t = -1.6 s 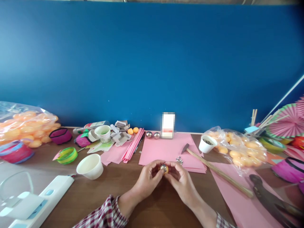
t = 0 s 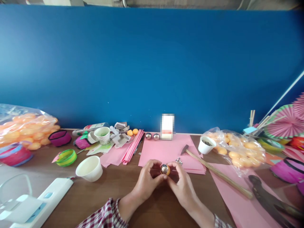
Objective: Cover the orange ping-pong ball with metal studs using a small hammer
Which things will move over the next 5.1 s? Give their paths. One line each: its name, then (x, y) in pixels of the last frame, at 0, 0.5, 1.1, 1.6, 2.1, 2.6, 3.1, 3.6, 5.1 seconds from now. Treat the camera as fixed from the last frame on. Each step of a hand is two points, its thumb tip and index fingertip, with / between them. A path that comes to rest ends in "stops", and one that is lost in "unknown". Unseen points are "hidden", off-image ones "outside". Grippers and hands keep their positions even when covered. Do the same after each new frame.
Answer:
left hand: (167, 177)/(162, 166) (163, 172)/(165, 165) (167, 175)/(163, 168) (167, 175)/(165, 169) (168, 176)/(165, 169) (167, 175)/(165, 167) (165, 172)/(164, 163) (163, 169)/(163, 161) (165, 174)/(166, 165)
right hand: (167, 175)/(168, 166) (168, 175)/(167, 165) (170, 175)/(167, 166) (189, 164)/(179, 156) (188, 162)/(181, 158) (188, 162)/(184, 164) (186, 161)/(184, 162) (171, 170)/(170, 171) (167, 172)/(167, 176)

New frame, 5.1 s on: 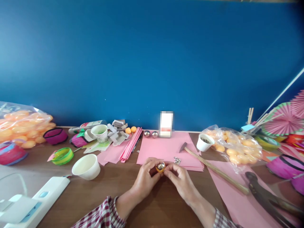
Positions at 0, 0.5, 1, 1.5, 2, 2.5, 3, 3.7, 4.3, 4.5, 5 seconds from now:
left hand: (164, 172)/(165, 162) (164, 172)/(165, 163) (163, 172)/(165, 163) (163, 172)/(166, 164) (162, 173)/(166, 166) (162, 173)/(167, 166) (162, 173)/(167, 167) (163, 174)/(165, 164) (162, 168)/(163, 162) (163, 169)/(163, 159) (161, 166)/(162, 160)
right hand: (165, 170)/(165, 174) (166, 170)/(166, 174) (165, 171)/(165, 175) (165, 172)/(166, 175) (164, 173)/(166, 173) (164, 173)/(166, 173) (164, 173)/(166, 173) (164, 170)/(166, 172) (164, 171)/(165, 168) (163, 173)/(163, 164) (164, 171)/(164, 163)

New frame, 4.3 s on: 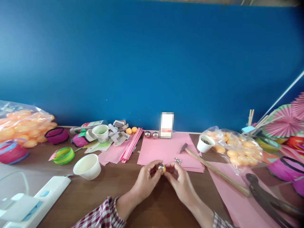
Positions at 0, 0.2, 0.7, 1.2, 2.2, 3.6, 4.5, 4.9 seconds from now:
orange ping-pong ball with metal studs: (161, 168) (163, 170) (162, 168) (163, 169) (164, 167) (163, 169) (160, 165) (156, 163)
left hand: (163, 169)/(164, 162) (164, 170)/(164, 160) (161, 167)/(163, 161) (165, 174)/(164, 163) (163, 169)/(163, 158) (165, 171)/(164, 165) (163, 169)/(162, 159) (162, 169)/(157, 159)
right hand: (165, 172)/(166, 169) (164, 173)/(164, 165) (165, 172)/(164, 164) (166, 176)/(165, 165) (167, 172)/(166, 162) (183, 160)/(180, 161) (189, 158)/(184, 155) (200, 160)/(200, 158)

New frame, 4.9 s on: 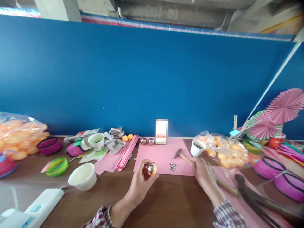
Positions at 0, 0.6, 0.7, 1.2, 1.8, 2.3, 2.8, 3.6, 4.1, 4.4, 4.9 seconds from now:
small hammer with light wooden handle: (204, 172) (183, 174) (183, 174) (182, 174) stops
left hand: (157, 174)/(152, 165) (151, 169)/(147, 159) (152, 170)/(149, 161) (153, 170)/(150, 160) (153, 170)/(150, 161) (154, 171)/(150, 161) (152, 169)/(150, 159) (152, 171)/(150, 160) (152, 171)/(151, 160) (152, 171)/(151, 160) (152, 168)/(151, 161)
right hand: (193, 164)/(193, 162) (174, 169)/(174, 170) (174, 170)/(172, 169) (173, 169)/(171, 167) (172, 169)/(170, 167) (172, 170)/(170, 166) (172, 170)/(170, 166) (173, 169)/(172, 164) (173, 169)/(171, 164) stops

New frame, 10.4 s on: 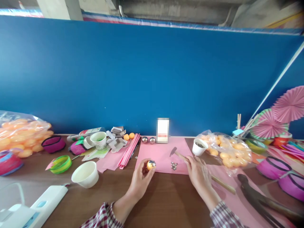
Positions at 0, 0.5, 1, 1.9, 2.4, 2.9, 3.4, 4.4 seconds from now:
orange ping-pong ball with metal studs: (151, 165) (152, 166) (154, 166) (155, 171) stops
small hammer with light wooden handle: (200, 169) (200, 170) (194, 166) stops
right hand: (187, 161)/(187, 160) (191, 163)/(187, 158) (179, 166)/(174, 164) (183, 164)/(179, 156) unknown

